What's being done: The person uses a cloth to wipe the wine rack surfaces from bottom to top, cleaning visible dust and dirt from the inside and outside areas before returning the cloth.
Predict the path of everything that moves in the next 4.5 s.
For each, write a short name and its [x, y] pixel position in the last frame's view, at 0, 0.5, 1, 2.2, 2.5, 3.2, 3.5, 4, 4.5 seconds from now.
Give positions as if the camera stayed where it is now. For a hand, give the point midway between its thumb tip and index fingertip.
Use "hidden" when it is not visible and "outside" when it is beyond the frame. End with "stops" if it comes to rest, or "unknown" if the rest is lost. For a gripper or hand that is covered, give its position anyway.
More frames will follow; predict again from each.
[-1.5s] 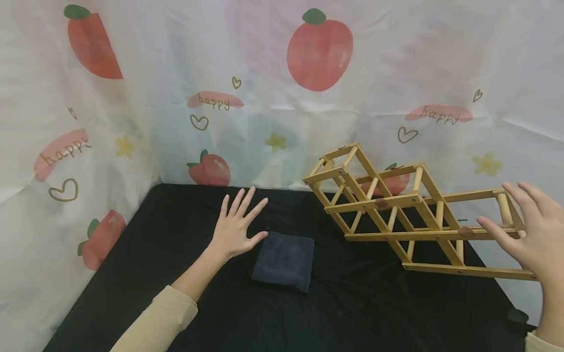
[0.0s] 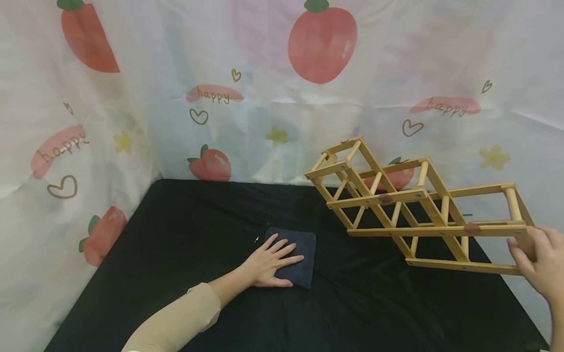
dark blue cloth: [288, 257] [288, 257] [288, 256] [291, 244] [301, 229] [332, 197] [352, 195] [374, 198] [380, 199]
left hand: [307, 270] [307, 270] [308, 270] [313, 252] [320, 236] [349, 206] [371, 205] [401, 208] [410, 209]
right hand: [525, 235] [533, 240] [535, 238] [528, 246] [528, 250] [525, 252] stops

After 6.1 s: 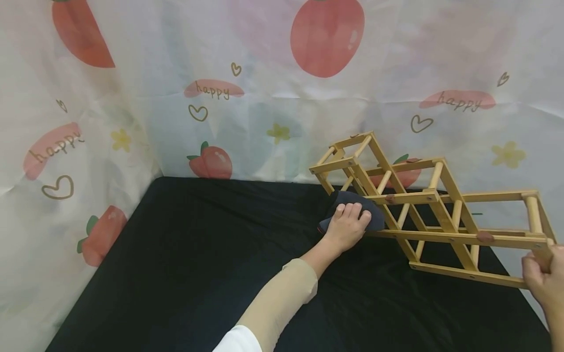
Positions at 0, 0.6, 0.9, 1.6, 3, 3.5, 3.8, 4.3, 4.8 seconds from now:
dark blue cloth: hidden [367, 205] [377, 201] [378, 202] [365, 204] [360, 206] [355, 208] [347, 210] [387, 205]

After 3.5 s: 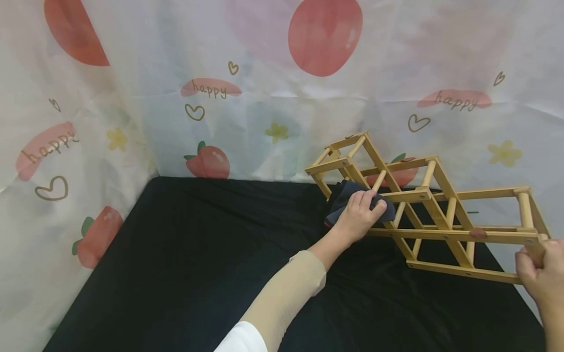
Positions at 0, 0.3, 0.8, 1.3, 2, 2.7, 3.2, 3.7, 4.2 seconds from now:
dark blue cloth: [359, 205] [353, 207] [345, 209] [385, 205] [372, 209] [374, 207] [373, 206] [358, 210] [389, 213]
left hand: [388, 203] [380, 205] [373, 205] [421, 202] [403, 206] [408, 204] [408, 205] [391, 206] [426, 216]

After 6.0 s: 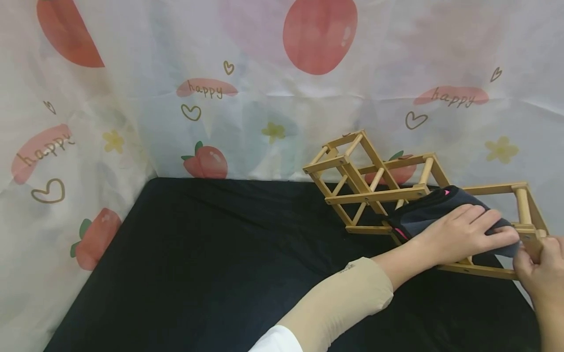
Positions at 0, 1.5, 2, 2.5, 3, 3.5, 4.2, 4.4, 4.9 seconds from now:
dark blue cloth: [449, 221] [450, 223] [446, 226] [429, 231] [438, 230] [447, 226] [438, 230] [430, 232] [429, 231]
left hand: [514, 230] [512, 234] [505, 232] [478, 234] [492, 235] [500, 234] [492, 237] [482, 237] [481, 238]

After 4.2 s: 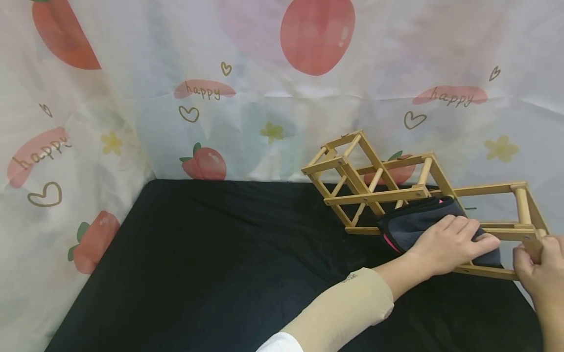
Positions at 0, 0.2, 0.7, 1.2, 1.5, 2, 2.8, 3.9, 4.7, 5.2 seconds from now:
dark blue cloth: [437, 231] [429, 233] [428, 232] [431, 235] [425, 240] [377, 242] [311, 225] [290, 220] stops
wooden lattice wine rack: [417, 207] [417, 208] [417, 208] [416, 208] [417, 208] [417, 208] [406, 210] [392, 211] stops
left hand: [492, 237] [482, 238] [481, 238] [489, 242] [473, 247] [416, 247] [341, 225] [319, 221] stops
right hand: [541, 249] [541, 249] [540, 250] [538, 249] [539, 250] [541, 250] [531, 261] [498, 263] [513, 231] [492, 211]

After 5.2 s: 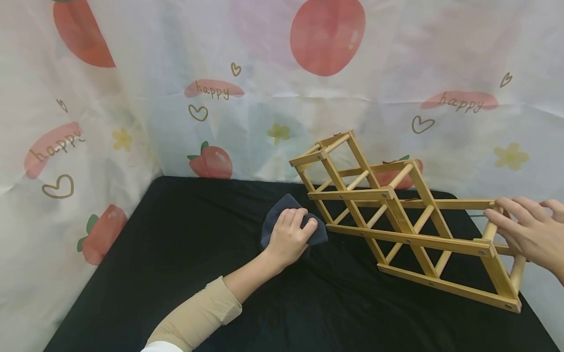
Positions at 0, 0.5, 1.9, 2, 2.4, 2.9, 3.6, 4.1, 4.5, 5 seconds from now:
dark blue cloth: [292, 223] [286, 223] [264, 218] [263, 218] [255, 217] [245, 216] [227, 214] [222, 216] [219, 218] [218, 219]
wooden lattice wine rack: [397, 215] [395, 216] [369, 216] [366, 216] [356, 211] [344, 207] [323, 202] stops
left hand: [321, 225] [314, 225] [291, 214] [290, 214] [281, 211] [270, 207] [251, 204] [244, 205] [242, 207] [240, 208]
right hand: [500, 217] [501, 218] [431, 227] [426, 227] [401, 228] [369, 225] [328, 221] [339, 206] [365, 181] [367, 180]

